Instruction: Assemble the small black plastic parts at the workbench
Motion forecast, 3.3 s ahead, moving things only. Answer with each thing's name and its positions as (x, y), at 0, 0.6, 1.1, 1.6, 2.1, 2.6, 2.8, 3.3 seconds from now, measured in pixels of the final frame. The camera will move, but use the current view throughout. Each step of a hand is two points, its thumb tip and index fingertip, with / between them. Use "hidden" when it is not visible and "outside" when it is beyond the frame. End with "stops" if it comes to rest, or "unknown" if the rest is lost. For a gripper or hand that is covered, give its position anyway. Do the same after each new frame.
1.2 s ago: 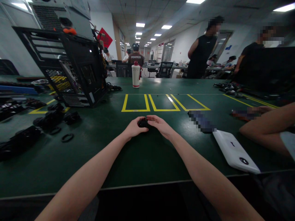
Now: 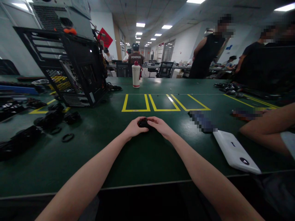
small round black plastic part: (144, 123) (143, 123) (145, 124) (144, 124) (149, 124) (158, 126) (159, 126) (164, 127)
left hand: (148, 130)/(146, 118) (148, 130)/(146, 117) (148, 130)/(146, 117) (148, 129)/(147, 116) (153, 130)/(153, 123) (160, 132)/(158, 126) (161, 131)/(161, 124) (167, 133)/(168, 125)
right hand: (149, 122)/(147, 119) (149, 125)/(148, 120) (151, 126)/(150, 121) (155, 121)/(153, 118) (163, 116)/(162, 113) (169, 113)/(167, 110) (169, 113)/(168, 110) (169, 116)/(168, 113)

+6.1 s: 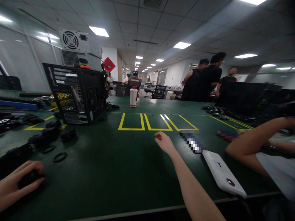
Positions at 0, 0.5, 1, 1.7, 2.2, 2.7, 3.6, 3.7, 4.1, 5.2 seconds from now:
small round black plastic part: hidden hidden (142, 145) (138, 142) stops
right hand: (156, 139)/(155, 136) (151, 142)/(149, 138) (144, 145)/(140, 140) (143, 143)/(141, 138) (144, 140)/(141, 136) (144, 140)/(141, 135) (141, 141)/(139, 136) (141, 142)/(139, 137) (141, 141)/(140, 135) (142, 141)/(141, 135)

